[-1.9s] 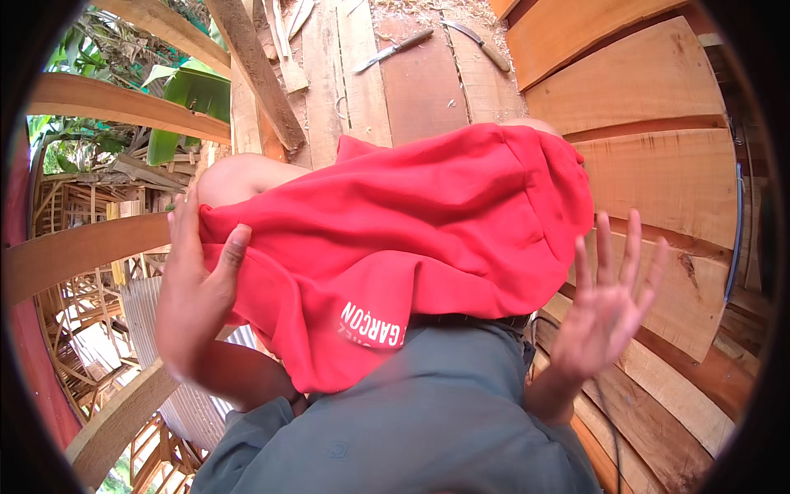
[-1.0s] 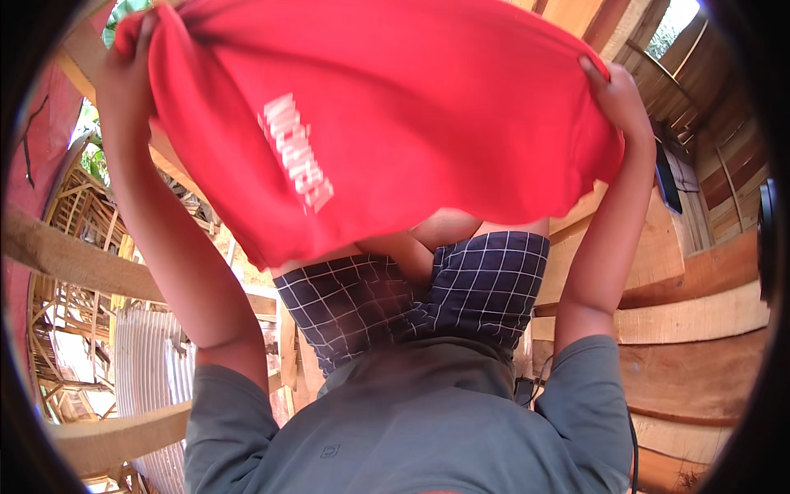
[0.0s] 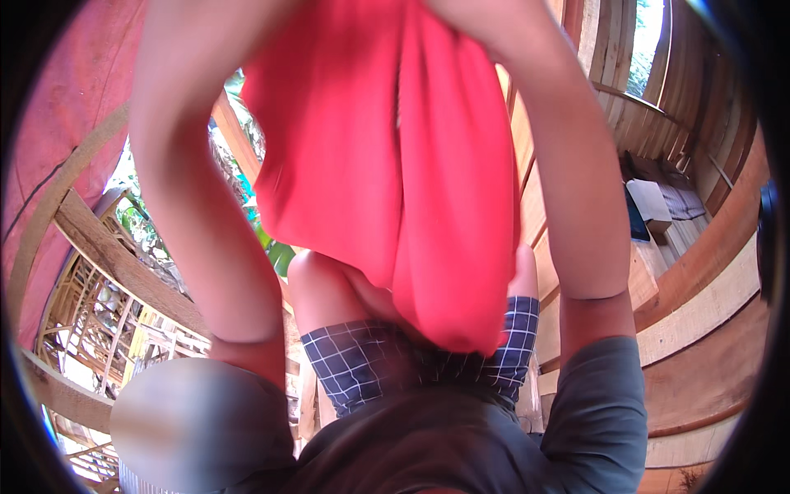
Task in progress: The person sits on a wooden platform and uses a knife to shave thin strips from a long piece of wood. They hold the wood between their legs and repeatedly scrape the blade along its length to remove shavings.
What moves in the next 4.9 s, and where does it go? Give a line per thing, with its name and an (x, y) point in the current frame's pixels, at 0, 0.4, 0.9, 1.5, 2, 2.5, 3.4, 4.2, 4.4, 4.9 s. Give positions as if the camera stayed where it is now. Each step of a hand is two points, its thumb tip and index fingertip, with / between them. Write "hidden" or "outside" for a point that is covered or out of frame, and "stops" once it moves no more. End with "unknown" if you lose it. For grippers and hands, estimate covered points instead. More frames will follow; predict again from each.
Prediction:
red sweatshirt with white lettering: (389, 173) (477, 173) (407, 80) (424, 323) (401, 305) (421, 316) (437, 299) (431, 347) (433, 352) (442, 352)
right hand: outside outside (621, 78)/(638, 72) (580, 336)/(588, 286) (549, 223)/(547, 212) (489, 209)/(500, 212) (494, 163)/(501, 166) (463, 258)/(473, 253) (455, 228)/(463, 229) (635, 182)/(655, 167)

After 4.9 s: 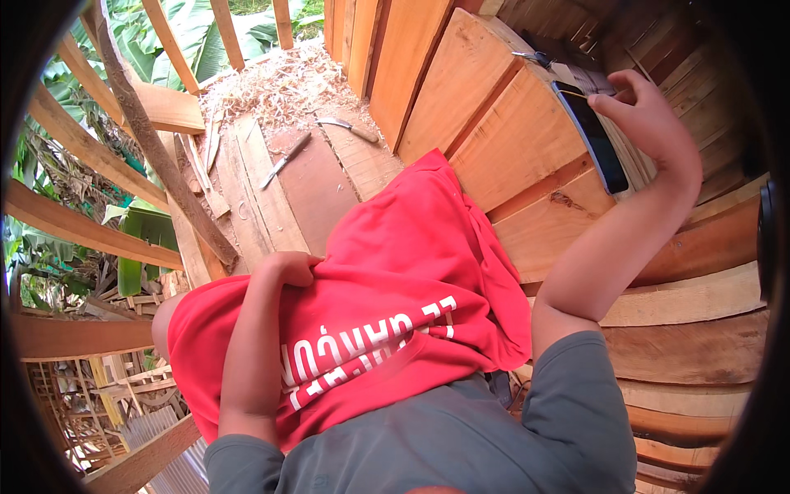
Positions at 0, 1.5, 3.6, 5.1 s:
long wooden stick: (151, 142) (151, 142) (151, 148) (261, 166)
left hand: (308, 282)/(321, 270) (220, 246)/(204, 245) (198, 215)/(187, 212) (217, 315)/(231, 316)
right hand: (598, 101)/(614, 81) (579, 67)/(595, 39) unknown

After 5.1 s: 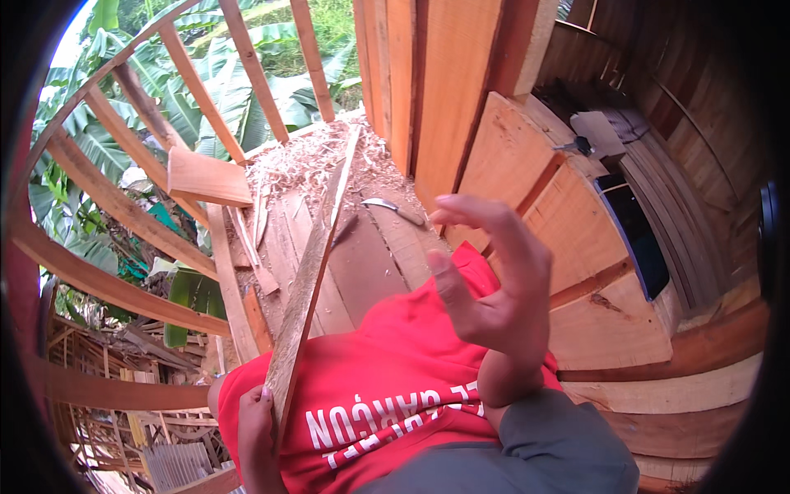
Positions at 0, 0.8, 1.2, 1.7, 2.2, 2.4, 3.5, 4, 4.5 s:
long wooden stick: (309, 278) (320, 287) (323, 294) (325, 294) (321, 306) (318, 311) (298, 342) (277, 343) (278, 339)
left hand: (266, 384)/(279, 385) (282, 394)/(299, 397) (291, 396)/(309, 402) (291, 399)/(309, 406) (300, 404)/(315, 404) (302, 406)/(316, 403) (295, 286)/(318, 299) (273, 304)/(288, 307) (276, 329)/(298, 333)
right hand: (451, 248)/(456, 200) (630, 236)/(666, 194) (634, 233)/(668, 191) (631, 232)/(665, 190) (587, 207)/(616, 162) (363, 235)/(380, 222) (284, 363)/(289, 363) (311, 348)/(320, 347) (413, 225)/(410, 209)

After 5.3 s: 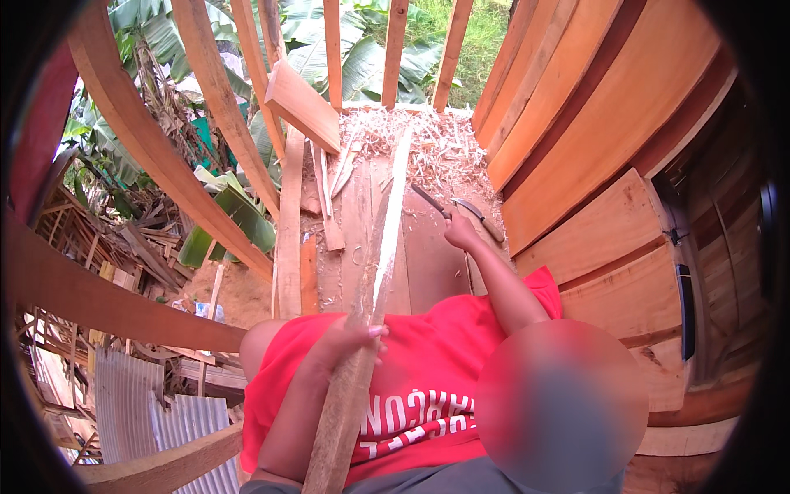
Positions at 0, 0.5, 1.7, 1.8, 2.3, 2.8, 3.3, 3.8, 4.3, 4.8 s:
long wooden stick: (368, 315) (366, 337) (367, 300) stops
straight knife with dark handle: (443, 211) (438, 211) (403, 250) (399, 255) (392, 257) (409, 230) (443, 192) (400, 237) (390, 257) (412, 221)
left hand: (376, 327)/(380, 315) (373, 310)/(374, 311) (354, 287)/(383, 306) (355, 288)/(384, 307) (350, 285)/(380, 301) (352, 290)/(381, 308) stops
right hand: (445, 221)/(446, 218) (435, 218)/(435, 217) (400, 257)/(410, 279) (398, 259)/(408, 284) (393, 263)/(404, 283) (406, 234)/(416, 259) (427, 217)/(412, 223) (392, 258)/(407, 270) (387, 275)/(402, 283) (403, 242)/(414, 256)

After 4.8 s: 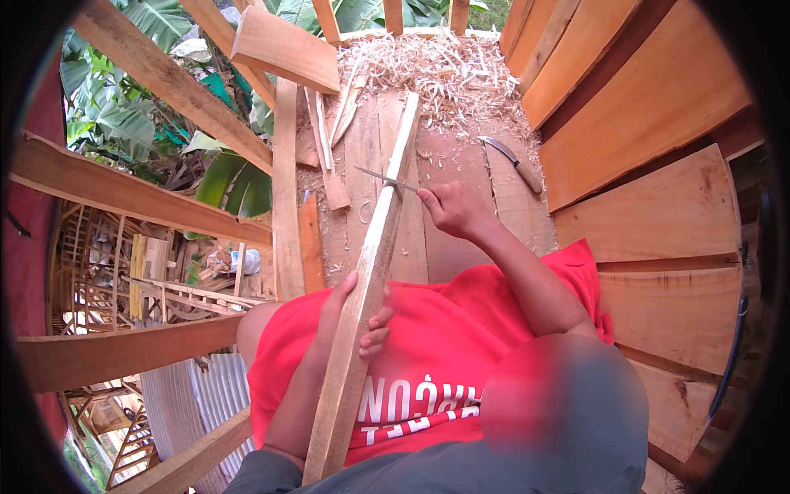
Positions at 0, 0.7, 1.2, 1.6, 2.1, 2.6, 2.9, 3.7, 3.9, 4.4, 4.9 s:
long wooden stick: (367, 284) (369, 286) (372, 287) (374, 287) (374, 287) (368, 285) (364, 279) (390, 325) (392, 317) (382, 307) (377, 296)
straight knife with dark handle: (411, 189) (420, 173) (399, 197) (412, 180) (404, 185) (397, 200) (428, 159) (427, 213) (414, 233) (411, 239) (391, 259)
left hand: (352, 272)/(385, 293) (356, 273)/(388, 298) (361, 278)/(386, 303) (367, 276)/(385, 300) (365, 278)/(386, 302) (360, 278)/(383, 302) (347, 280)/(382, 301) (378, 326)/(403, 344) (385, 309)/(408, 331) (365, 294)/(409, 306) (356, 294)/(401, 299)
right hand: (414, 200)/(430, 214) (423, 184)/(436, 201) (411, 190)/(433, 204) (421, 181)/(434, 197) (414, 187)/(429, 201) (406, 201)/(422, 211) (434, 165)/(445, 184) (435, 219)/(449, 230) (423, 237)/(438, 243) (419, 246)/(438, 250) (404, 256)/(430, 255)

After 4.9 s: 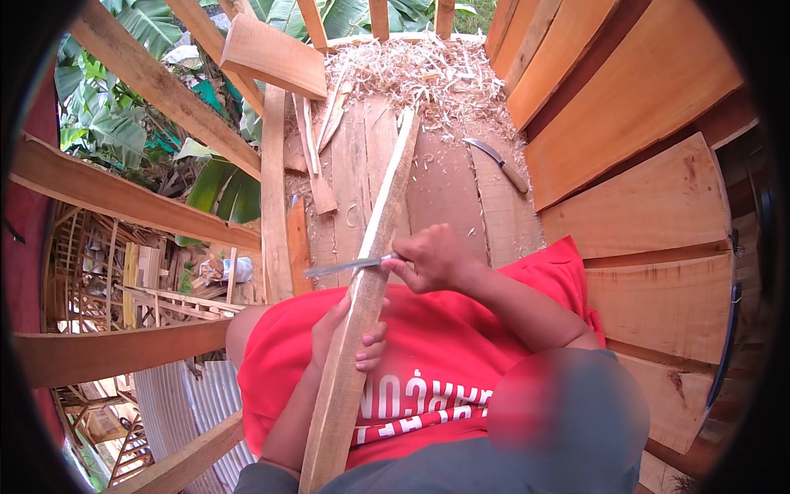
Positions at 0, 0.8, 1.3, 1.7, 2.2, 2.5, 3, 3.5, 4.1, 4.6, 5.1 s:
straight knife with dark handle: (377, 261) (392, 222) (390, 218) (415, 184) (397, 220) (402, 212) (416, 180) (394, 210) (388, 207) (388, 212) (375, 240)
left hand: (343, 295)/(387, 300) (347, 300)/(392, 305) (348, 302)/(391, 307) (355, 305)/(393, 311) (360, 307)/(392, 313) (359, 309)/(391, 315) (355, 309)/(391, 316) (346, 307)/(388, 313) (337, 302)/(381, 307) stops
right hand: (389, 257)/(415, 256) (402, 224)/(429, 231) (399, 221)/(423, 227) (417, 197)/(438, 208) (409, 212)/(432, 215) (408, 213)/(433, 218) (421, 187)/(439, 200) (402, 209)/(423, 215) (396, 210)/(419, 218) (395, 222)/(417, 227) (383, 241)/(408, 241)

